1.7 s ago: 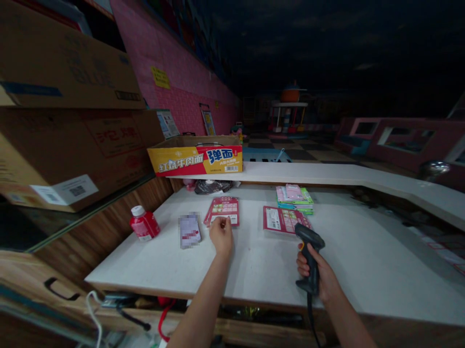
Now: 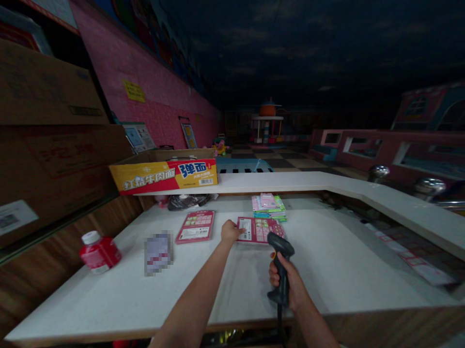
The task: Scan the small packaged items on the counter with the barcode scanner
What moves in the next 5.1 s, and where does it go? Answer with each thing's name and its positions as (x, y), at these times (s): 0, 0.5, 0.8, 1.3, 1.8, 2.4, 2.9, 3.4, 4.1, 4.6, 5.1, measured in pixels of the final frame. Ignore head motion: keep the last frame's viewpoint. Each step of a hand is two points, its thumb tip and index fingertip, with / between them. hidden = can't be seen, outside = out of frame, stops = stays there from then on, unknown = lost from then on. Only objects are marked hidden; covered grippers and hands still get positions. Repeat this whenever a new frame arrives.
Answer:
black handheld barcode scanner: (281, 263) (283, 266) (281, 268) (249, 260) (245, 259) (276, 250) stops
red packet with white label: (260, 229) (245, 222) (207, 216) (203, 217) (204, 217) (206, 218) (199, 223) (192, 231) (198, 227) (190, 229) (190, 229)
left hand: (246, 226)/(237, 226) (230, 224)/(226, 226) (216, 234)/(210, 228) (214, 236)/(211, 232) (215, 236)/(211, 231) (215, 236)/(212, 231) (204, 234)/(200, 233) (194, 236)/(193, 246) (209, 243)/(212, 236) (221, 240)/(224, 235) (244, 233)/(237, 229)
right hand: (277, 252)/(273, 257) (280, 260)/(274, 261) (277, 258)/(272, 262) (238, 251)/(244, 256) (233, 250)/(240, 260) (277, 241)/(275, 253) (275, 241)/(270, 250) (275, 242)/(270, 249) (274, 242)/(272, 251) (276, 240)/(271, 249) (275, 240)/(267, 247)

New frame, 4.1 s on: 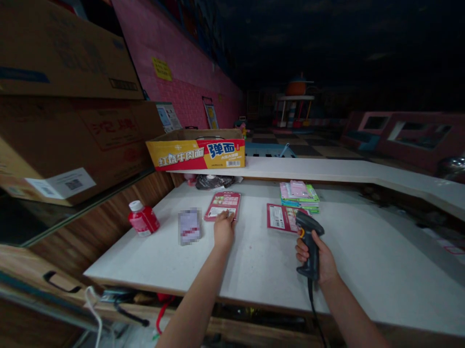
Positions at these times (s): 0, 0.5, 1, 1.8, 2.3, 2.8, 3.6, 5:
black handheld barcode scanner: (310, 242) (311, 240) (309, 240) (316, 243) (297, 242) (277, 242) (308, 242) (309, 242)
red packet with white label: (285, 218) (285, 218) (286, 216) (265, 201) (233, 197) (232, 197) (235, 198) (222, 205)
left hand: (234, 221)/(237, 215) (247, 220)/(250, 215) (270, 216)/(262, 212) (250, 217)/(245, 215) (241, 218)/(235, 212) (242, 217)/(236, 210) (241, 218)/(234, 213) (233, 222)/(232, 213)
right hand: (310, 230)/(304, 239) (312, 229)/(304, 237) (310, 229)/(298, 235) (323, 239)/(306, 240) (292, 231)/(286, 237) (265, 232)/(271, 242) (307, 231)/(304, 243) (307, 232)/(304, 242)

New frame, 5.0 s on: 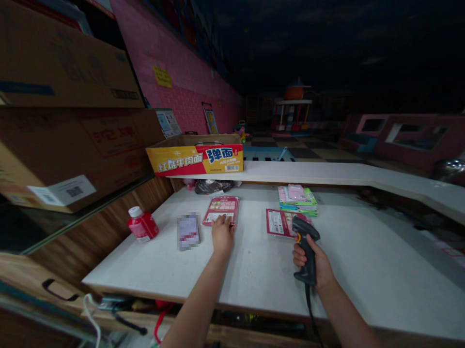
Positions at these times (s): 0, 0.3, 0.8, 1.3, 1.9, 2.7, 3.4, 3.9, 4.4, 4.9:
black handheld barcode scanner: (307, 246) (305, 245) (307, 244) (307, 244) (308, 249) (285, 244) (306, 245) stops
red packet with white label: (283, 223) (283, 223) (283, 223) (265, 214) (242, 202) (236, 202) (238, 207) (221, 207) stops
left hand: (232, 227)/(231, 218) (234, 226)/(233, 217) (264, 220)/(261, 216) unknown
right hand: (305, 236)/(303, 247) (306, 235)/(301, 243) (306, 232)/(298, 241) (308, 233)/(297, 239) (310, 238)/(296, 241) (273, 235)/(278, 243) (304, 235)/(301, 244) stops

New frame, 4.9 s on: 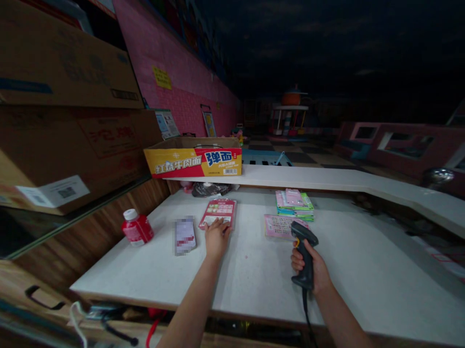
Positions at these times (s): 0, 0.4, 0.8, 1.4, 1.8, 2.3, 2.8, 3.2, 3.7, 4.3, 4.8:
black handheld barcode scanner: (305, 250) (304, 248) (306, 248) (306, 250) (299, 252) (288, 259) (293, 257) (308, 258) stops
pink packet with character grid: (281, 226) (281, 226) (287, 221) (261, 210) (243, 203) (246, 205) (248, 205) (247, 209) (221, 209) (219, 212) (218, 212)
left hand: (229, 228)/(230, 223) (237, 230)/(240, 227) (269, 219)/(261, 215) unknown
right hand: (302, 241)/(298, 247) (303, 238)/(297, 245) (306, 236)/(299, 243) (307, 239)/(297, 245) (294, 240)/(288, 247) (275, 252)/(281, 261) (282, 249)/(286, 260) (307, 246)/(298, 252) (309, 247)/(301, 252) (310, 248)/(304, 253) (309, 243)/(303, 249)

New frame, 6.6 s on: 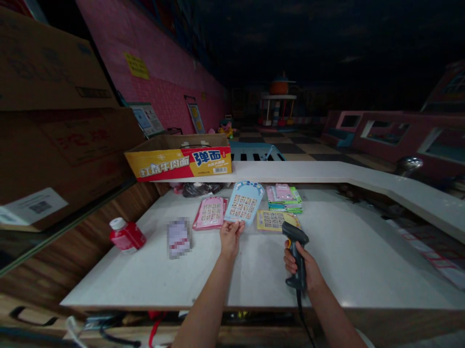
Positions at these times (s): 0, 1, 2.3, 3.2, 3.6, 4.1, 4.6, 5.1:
black handheld barcode scanner: (296, 251) (276, 252) (297, 249) (298, 248) (297, 247) (298, 246) (293, 249) (277, 254)
blue packet with character grid: (244, 203) (236, 201) (212, 212) stops
yellow packet with character grid: (275, 220) (275, 220) (275, 220) (275, 220) (277, 219) (272, 225) (243, 202) (241, 204)
left hand: (239, 221)/(235, 224) (237, 221)/(233, 222) (215, 227)/(214, 229) (251, 229)/(254, 226) (264, 218)/(256, 212) (255, 224)/(251, 223) (241, 222)/(237, 221) (238, 224)/(236, 223)
right hand: (294, 243)/(288, 247) (268, 243)/(268, 249) (296, 240)/(291, 244) (297, 238)/(292, 243) (298, 236)/(291, 241) (298, 237)/(291, 242) (289, 239)/(284, 244) (266, 246)/(271, 258)

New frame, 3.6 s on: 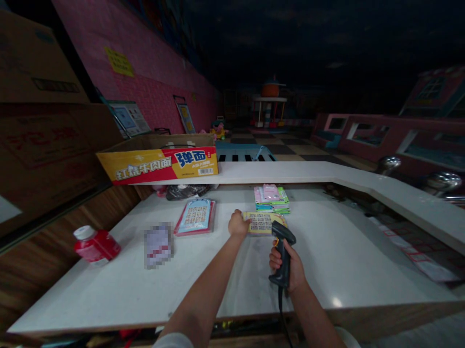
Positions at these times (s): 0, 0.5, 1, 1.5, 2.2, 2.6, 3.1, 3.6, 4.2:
black handheld barcode scanner: (283, 250) (283, 249) (278, 252) (261, 260) (273, 249) (279, 249) stops
yellow packet with character grid: (262, 222) (255, 228) (225, 206) (225, 207) (224, 208) (221, 210) (194, 218) stops
left hand: (251, 221)/(243, 215) (241, 228)/(237, 226) (225, 226)/(223, 225) (223, 228)/(221, 227) (224, 226)/(221, 227) (218, 228)/(216, 227) (189, 229)/(188, 234) (198, 239)/(206, 229) (212, 235)/(217, 228)
right hand: (283, 239)/(277, 245) (283, 240)/(276, 246) (274, 243)/(269, 248) (249, 252)/(255, 264) (269, 240)/(265, 246) (276, 240)/(272, 245) (278, 240)/(273, 245) (278, 240)/(276, 246) (281, 237)/(277, 243)

